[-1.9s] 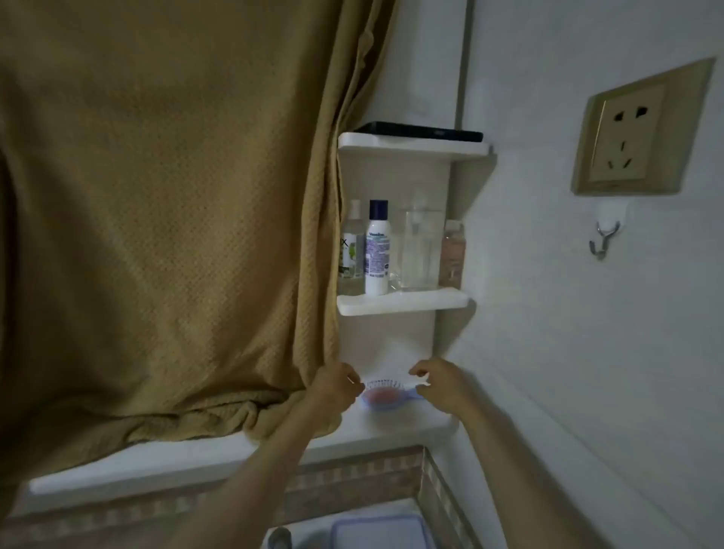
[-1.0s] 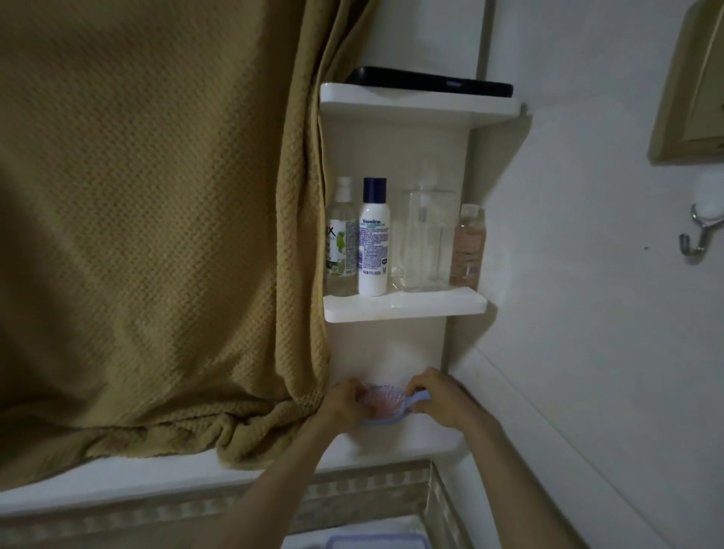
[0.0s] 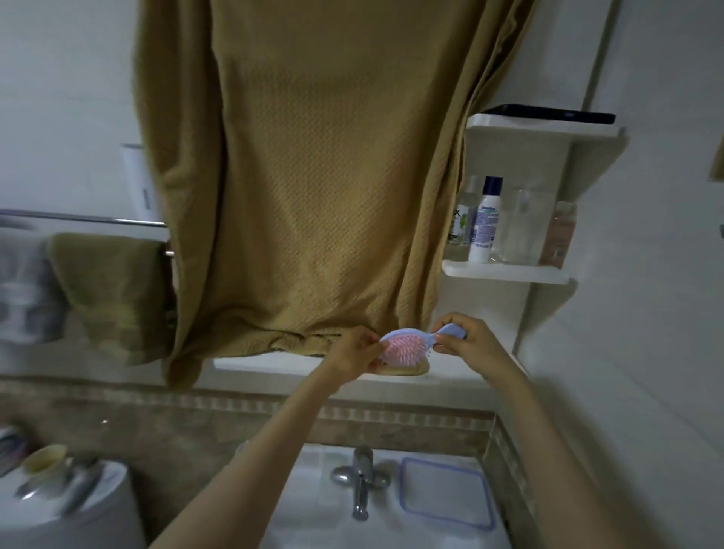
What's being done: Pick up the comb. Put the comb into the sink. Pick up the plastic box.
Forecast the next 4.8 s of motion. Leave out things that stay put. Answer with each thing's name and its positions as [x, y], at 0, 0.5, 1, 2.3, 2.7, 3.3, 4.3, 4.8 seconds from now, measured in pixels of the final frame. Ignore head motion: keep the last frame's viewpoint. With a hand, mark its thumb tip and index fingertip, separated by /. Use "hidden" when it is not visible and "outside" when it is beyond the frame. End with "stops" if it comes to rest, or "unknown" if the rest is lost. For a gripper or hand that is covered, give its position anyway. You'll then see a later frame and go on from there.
lavender and pink hairbrush: [414, 344] [306, 403] [272, 437] [282, 474] stops
left hand: [387, 341]/[386, 348] [282, 405]/[280, 412] [245, 444]/[244, 444] [261, 475]/[257, 476] [252, 468]/[252, 479] [252, 458]/[257, 463] [400, 454]/[401, 464] [397, 456]/[397, 467]
right hand: [433, 339]/[434, 339] [326, 391]/[324, 396] [298, 426]/[296, 429] [293, 515]/[298, 490] [294, 514]/[296, 490] [305, 454]/[298, 452] [469, 458]/[465, 469] [495, 506]/[492, 510]

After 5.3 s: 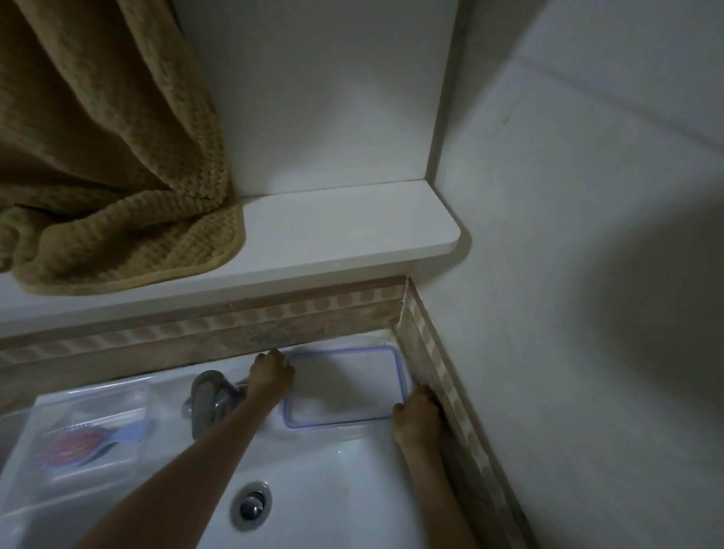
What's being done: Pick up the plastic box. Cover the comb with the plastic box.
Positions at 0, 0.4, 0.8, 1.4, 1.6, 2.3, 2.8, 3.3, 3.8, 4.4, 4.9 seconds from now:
clear plastic box lid with blue rim: [344, 387] [343, 387] [341, 382] [321, 373] [260, 393] outside outside outside [60, 442] [70, 443] [80, 448]
left hand: [284, 367]/[280, 370] [285, 368]/[282, 372] [281, 356]/[278, 355] [207, 356]/[220, 347] [84, 394]/[117, 377] unknown
right hand: [402, 404]/[417, 398] [398, 400]/[404, 408] [395, 404]/[397, 403] [405, 414]/[412, 439] [378, 463]/[386, 466] outside outside [58, 374]/[53, 363] [159, 379]/[129, 380] [162, 386]/[143, 383] [166, 391]/[145, 388]

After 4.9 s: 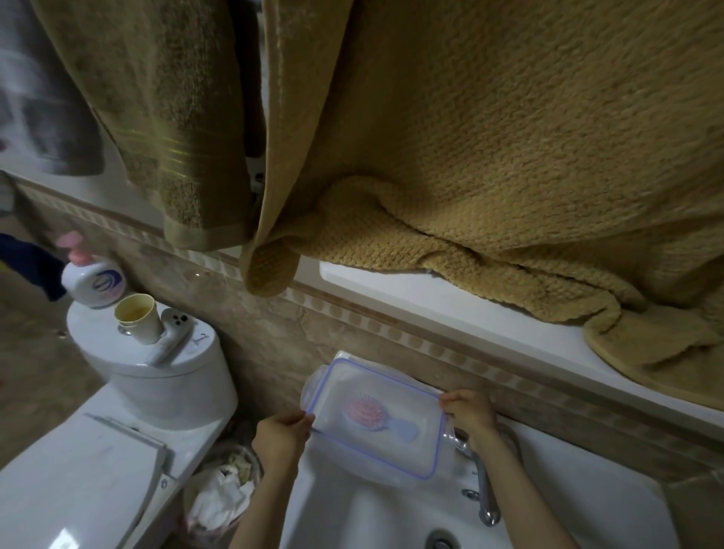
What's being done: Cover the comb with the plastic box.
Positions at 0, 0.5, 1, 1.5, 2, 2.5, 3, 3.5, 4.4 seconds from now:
left hand: [315, 416]/[309, 414] [312, 416]/[299, 397] [331, 405]/[314, 383] [332, 406]/[317, 376] [353, 475]/[348, 400] [360, 436]/[341, 401] [352, 458]/[347, 397] [351, 452]/[347, 386] [355, 455]/[351, 385]
right hand: [438, 409]/[438, 401] [440, 408]/[438, 403] [439, 408]/[438, 404] [437, 403]/[438, 400] [438, 402]/[436, 403] [436, 409]/[439, 402] [438, 426]/[435, 443] [422, 385]/[423, 376] [416, 381]/[408, 377]

